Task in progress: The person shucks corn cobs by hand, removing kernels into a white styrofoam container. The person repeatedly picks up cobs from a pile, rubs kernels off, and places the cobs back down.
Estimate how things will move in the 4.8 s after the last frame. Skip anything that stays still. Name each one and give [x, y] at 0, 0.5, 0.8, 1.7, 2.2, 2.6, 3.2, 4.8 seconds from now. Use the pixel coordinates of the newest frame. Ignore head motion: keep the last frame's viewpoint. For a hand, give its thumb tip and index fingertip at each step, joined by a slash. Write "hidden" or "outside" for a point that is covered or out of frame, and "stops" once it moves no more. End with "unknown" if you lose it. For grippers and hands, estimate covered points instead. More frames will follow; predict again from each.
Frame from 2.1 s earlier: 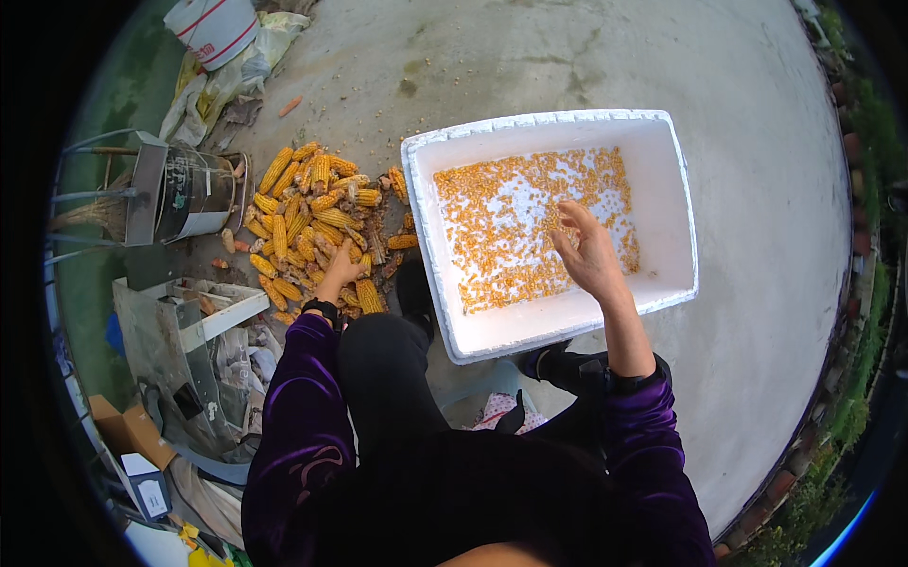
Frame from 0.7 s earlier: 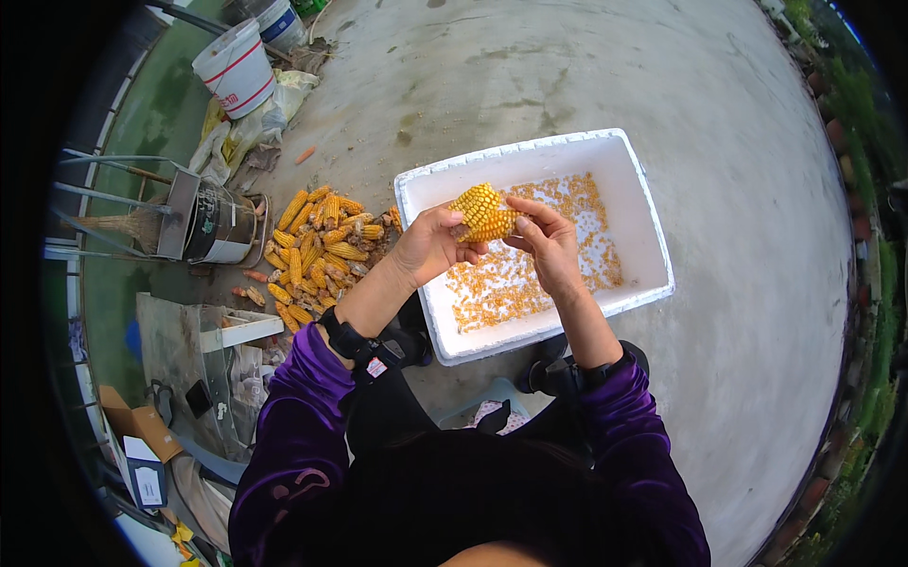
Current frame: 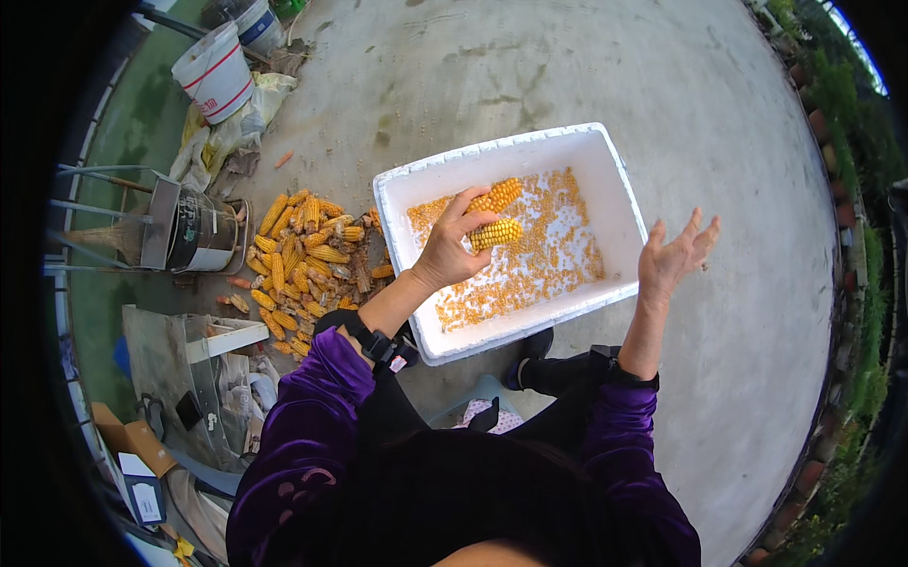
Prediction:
short yellow corn cob: [495, 234] [515, 267] [509, 280] [506, 284] [511, 313] [478, 302] stops
short orange corn cob: [498, 196] [525, 214] [506, 227] [507, 262] [518, 289] [492, 259] [496, 267] [496, 267]
long yellow corn cob: [356, 316] [356, 316] [356, 316] [356, 316] [353, 314] [362, 301] [363, 247] [457, 249]
left hand: [489, 249]/[497, 222] [505, 239]/[501, 199] [495, 197]/[498, 199] [355, 332]/[350, 333] [366, 331]/[363, 311] [353, 304]/[346, 296] [330, 217]/[334, 219] [361, 246]/[361, 241]
right hand: [647, 218]/[683, 202] [523, 213]/[514, 205] [508, 214]/[491, 223] [503, 248]/[496, 259] [516, 276]/[512, 283] [478, 262]/[477, 263] [392, 286]/[393, 255] [455, 293]/[456, 273]

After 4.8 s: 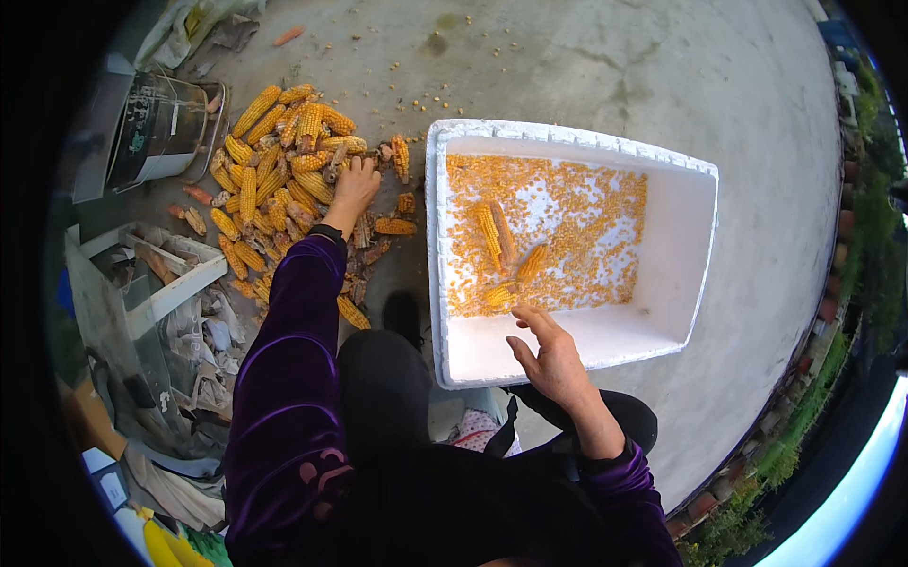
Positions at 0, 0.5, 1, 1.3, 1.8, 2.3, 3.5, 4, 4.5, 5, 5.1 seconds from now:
yellow corn cob: [355, 167] [381, 220] [491, 267] [535, 247] [526, 262] [520, 286] stops
large yellow corn cob: [321, 186] [321, 186] [321, 186] [321, 186] [321, 186] [331, 190] [448, 257] [518, 278] [498, 263] [514, 262] [520, 261]
small orange corn cob: [394, 225] [394, 225] [394, 225] [394, 225] [394, 225] [394, 225] hidden [405, 226] [360, 202] [358, 137] [345, 152]
left hand: [366, 183]/[367, 177] [326, 223]/[339, 210] [516, 311]/[500, 278] [552, 257]/[541, 250] [529, 266]/[526, 245] [338, 187]/[336, 184] [400, 241]/[411, 220] [392, 238]/[398, 218] [371, 218]/[371, 215] [363, 143]/[369, 161] [361, 158]/[370, 170]
right hand: [514, 342]/[521, 315] [489, 341]/[519, 285] [514, 344]/[513, 326] [605, 315]/[574, 320] [729, 343]/[707, 371] [685, 364]/[702, 342] [483, 315]/[502, 254] [528, 293]/[525, 292] [514, 308]/[513, 282] [525, 300]/[520, 290] [533, 297]/[526, 290]

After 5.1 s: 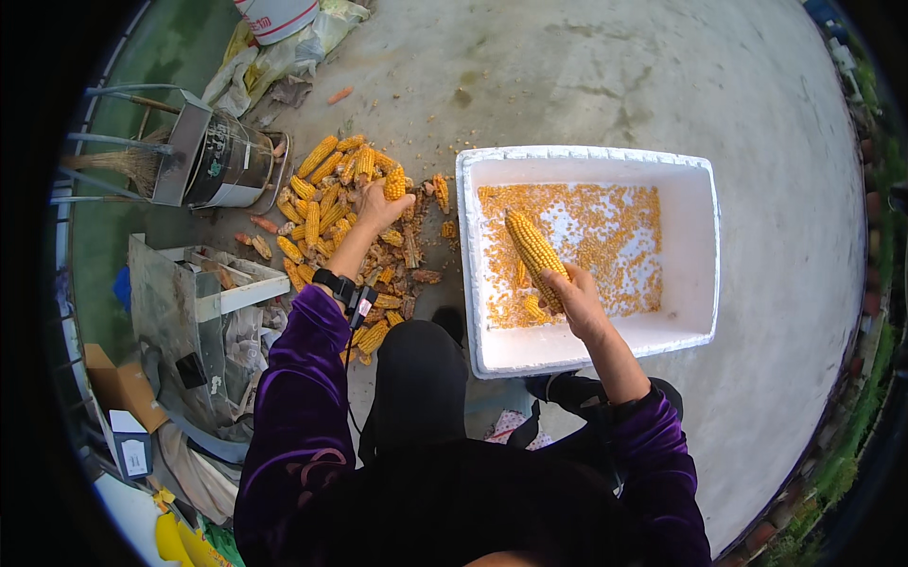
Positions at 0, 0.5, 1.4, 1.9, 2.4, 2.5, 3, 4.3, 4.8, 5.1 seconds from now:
large yellow corn cob: [536, 255] [533, 239] [507, 268] stops
small orange corn cob: [394, 181] [454, 185] [609, 209] stops
partly bare corn cob: hidden hidden [385, 304] [416, 264] [553, 201] [553, 201] [553, 201] [553, 201] hidden hidden
thick yellow corn cob: hidden hidden [370, 334] [370, 334] [383, 332] [382, 336] [364, 268] [546, 271] [588, 338] [567, 356]
tapered yellow corn cob: [399, 325] [399, 325] [399, 325] [399, 325] [399, 325] [399, 325] [399, 325] [418, 222] [536, 288] [536, 288]
left hand: [407, 179]/[414, 190] [470, 204]/[464, 230] [379, 298]/[369, 281] [379, 277]/[382, 271] [384, 345]/[377, 327] [387, 347]/[378, 331] [359, 273]/[382, 251] [389, 216]/[410, 234] [589, 283]/[558, 240] [561, 266]/[585, 291]
right hand: [542, 272]/[540, 273] [522, 260]/[542, 236] [551, 285]/[561, 268] [535, 293]/[538, 274] [542, 302]/[546, 293] [538, 303]/[541, 292] [454, 284]/[456, 276] [581, 268]/[541, 286] [606, 295]/[568, 313] [623, 304]/[612, 293]

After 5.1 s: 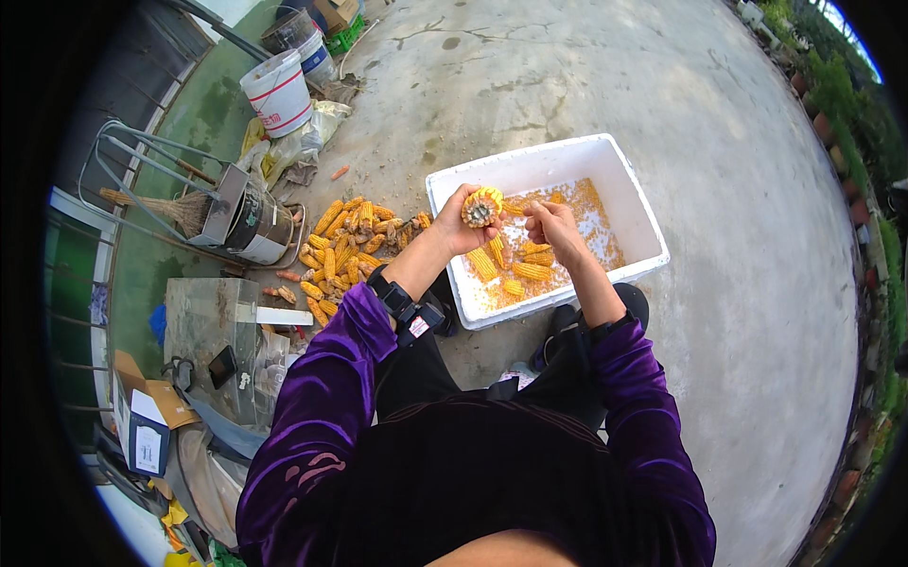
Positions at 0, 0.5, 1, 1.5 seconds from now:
thick yellow corn cob: [481, 207] [503, 202] [496, 179] [508, 168]
left hand: [478, 185]/[501, 200] [501, 192]/[519, 203] [492, 179]/[505, 181] [516, 181]/[520, 170]
right hand: [531, 204]/[526, 206] [511, 201]/[513, 187] [515, 200]/[512, 198] [665, 220]/[678, 213]

